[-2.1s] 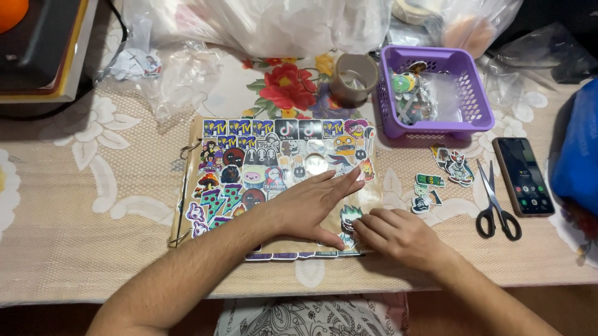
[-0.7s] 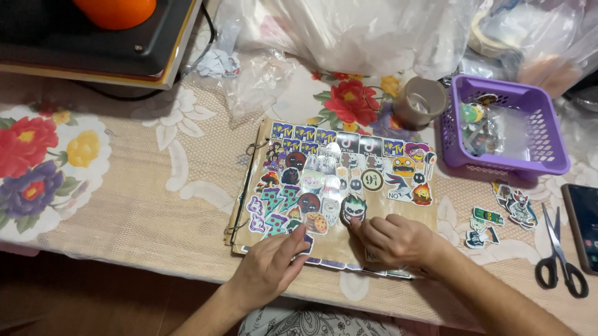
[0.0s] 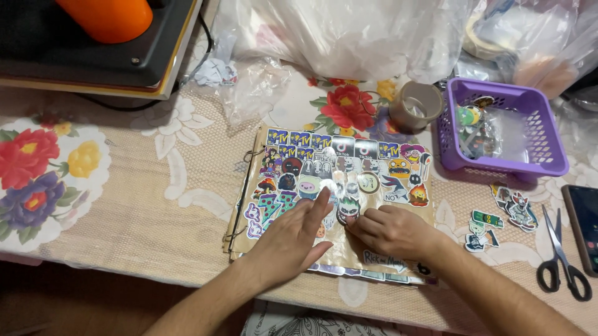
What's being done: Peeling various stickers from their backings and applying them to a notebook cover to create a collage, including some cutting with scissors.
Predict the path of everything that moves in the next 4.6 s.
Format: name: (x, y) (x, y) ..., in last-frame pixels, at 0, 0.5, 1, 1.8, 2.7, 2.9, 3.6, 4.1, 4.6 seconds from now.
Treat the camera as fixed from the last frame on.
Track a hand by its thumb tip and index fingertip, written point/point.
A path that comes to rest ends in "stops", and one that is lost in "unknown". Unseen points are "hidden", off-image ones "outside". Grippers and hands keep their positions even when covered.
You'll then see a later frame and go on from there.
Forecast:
small black soot sprite sticker: (423, 268) (423, 268) (423, 268) (431, 266) (422, 275) (420, 277) (350, 246) (372, 223) (373, 207)
left hand: (331, 245)/(327, 194) (340, 254)/(342, 196) (339, 254)/(338, 196) (411, 270)/(434, 206) (409, 288)/(446, 228) (417, 287)/(451, 210) (352, 240)/(337, 177) (371, 218)/(358, 166) (354, 189)/(339, 129)
right hand: (355, 230)/(349, 221) (354, 232)/(352, 223) (354, 231)/(351, 220) (428, 275)/(428, 260) (426, 273)/(433, 272) (427, 280)/(434, 280) (352, 257)/(356, 253) (378, 245)/(373, 235) (371, 218)/(376, 217)

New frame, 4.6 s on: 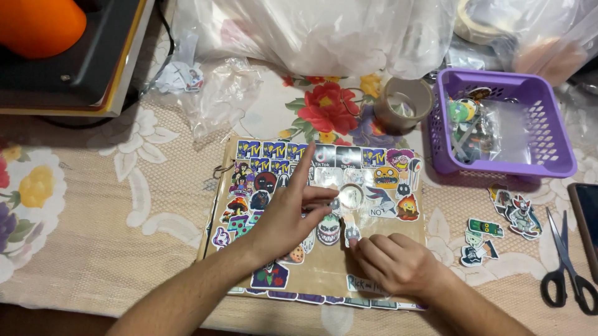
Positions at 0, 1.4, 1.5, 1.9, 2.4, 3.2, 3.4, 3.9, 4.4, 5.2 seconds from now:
Rick and Morty logo sticker: (367, 285) (367, 285) (367, 285) (367, 285) (370, 283) (360, 280) (360, 280) (362, 290) (311, 284) (306, 271)
left hand: (331, 212)/(311, 144) (331, 228)/(341, 181) (330, 227)/(344, 183) (339, 227)/(365, 205) (338, 245)/(376, 210) (364, 261)/(404, 231) (356, 257)/(402, 229) (349, 259)/(400, 231) (274, 276)/(232, 219) (279, 300)/(250, 287)
right hand: (351, 245)/(356, 245) (349, 238)/(354, 236) (349, 238)/(353, 237) (348, 246)/(344, 239) (379, 298)/(391, 280) (365, 288)/(377, 281) (374, 286)/(379, 277) (377, 297)/(383, 299) (314, 293)/(319, 290) (308, 276)/(316, 282)

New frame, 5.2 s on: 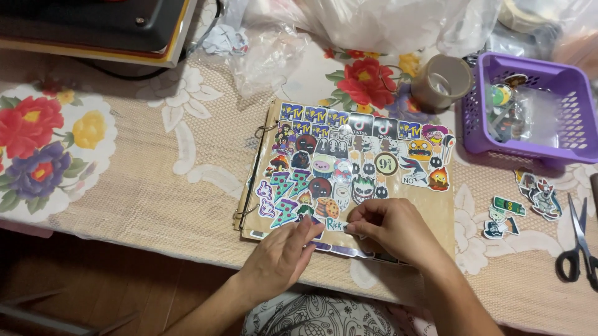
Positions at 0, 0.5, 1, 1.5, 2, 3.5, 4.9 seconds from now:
Rick and Morty logo sticker: (340, 226) (354, 215) (361, 210) (361, 209) (365, 207) (365, 205) (396, 207)
left hand: (315, 248)/(305, 222) (315, 246)/(312, 224) (343, 243)/(349, 209) (348, 242)/(351, 206) (348, 241)/(352, 205) (349, 238)/(356, 208) (465, 305)/(442, 219)
right hand: (346, 227)/(352, 233) (362, 218)/(367, 218) (367, 212)/(374, 216) (367, 213)/(380, 207) (367, 243)/(379, 203) (367, 222)/(371, 206) (488, 245)/(488, 248)

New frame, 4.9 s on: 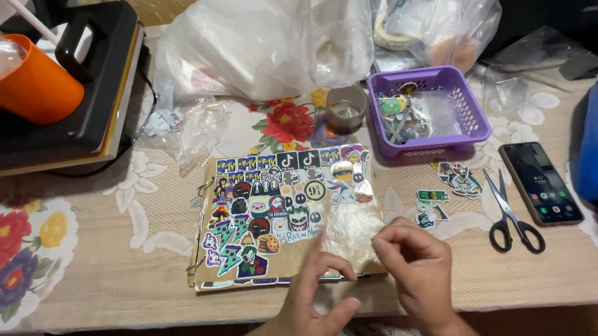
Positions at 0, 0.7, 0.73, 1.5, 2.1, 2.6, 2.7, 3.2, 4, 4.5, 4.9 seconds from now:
black-handled scissors: (508, 214) (508, 214) (508, 214) (508, 214) (508, 214) (508, 214) (508, 214) (508, 214) (508, 214) (506, 213) (493, 213)
small piece of clear tape: hidden hidden hidden (340, 194) (344, 179) (341, 183) (339, 185) (338, 186) (334, 177) (329, 188) (328, 183)
left hand: (353, 301)/(322, 231) (340, 257)/(359, 277) (342, 259)/(356, 274) (329, 199)/(322, 169) (343, 184)/(340, 176) (340, 187)/(335, 181) (338, 189)/(335, 182) (339, 201)/(342, 173) (335, 181)/(336, 175) (325, 193)/(329, 186) (322, 184)/(327, 181)
right hand: (373, 242)/(375, 244) (367, 254)/(371, 261) (367, 254)/(371, 260) (345, 213)/(353, 200) (368, 182)/(352, 177) (355, 183)/(348, 180) (362, 185)/(347, 185) (352, 190)/(354, 184) (477, 181)/(510, 134) (502, 236)/(510, 216) (473, 239)/(488, 205)

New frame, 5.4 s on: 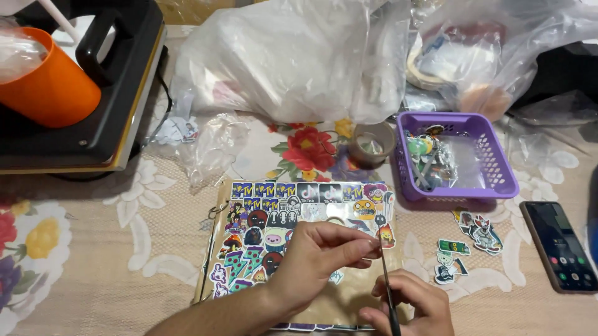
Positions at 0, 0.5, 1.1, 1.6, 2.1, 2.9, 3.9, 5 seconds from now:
black-handled scissors: (387, 285) (387, 285) (382, 286) (399, 323) (530, 282) (522, 283) stops
dark cartoon character sticker with white backing: (449, 272) (449, 272) (449, 272) (449, 272) (449, 272) (449, 276) (371, 269) (389, 307)
left hand: (371, 247)/(378, 242) (371, 241)/(373, 237) (361, 240)/(374, 211) (373, 274)/(382, 235) (328, 255)/(329, 223) (315, 262)/(318, 242) (363, 280)/(340, 243) (367, 315)/(330, 276)
right hand: (359, 312)/(375, 293) (357, 303)/(375, 287) (380, 332)/(375, 319) outside (517, 303)/(537, 274) (456, 280)/(463, 269) (372, 279)/(371, 271) (412, 317)/(400, 309)

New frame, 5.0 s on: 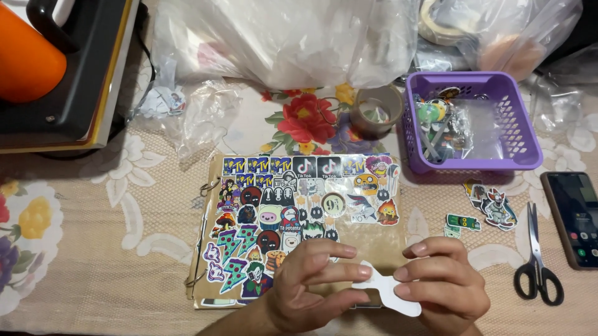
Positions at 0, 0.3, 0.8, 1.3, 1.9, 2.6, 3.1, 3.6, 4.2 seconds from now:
dark cartoon character sticker with white backing: (387, 288) (384, 296) (370, 293) (360, 256) (281, 282) (347, 230) (345, 227) (346, 230) (340, 233)
left hand: (363, 296)/(319, 259) (364, 290)/(339, 268) (363, 280)/(335, 258) (250, 278)/(203, 243) (274, 316)/(247, 303) (336, 281)/(324, 248) (341, 276)/(334, 245) (342, 276)/(334, 248) (322, 308)/(335, 243)
right hand: (412, 298)/(400, 288) (396, 296)/(393, 290) (394, 293)/(379, 287) (381, 255)/(388, 239) (287, 272)/(290, 269) (349, 222)/(350, 218) (346, 223)/(348, 218) (364, 229)/(361, 213) (357, 247)/(355, 239)

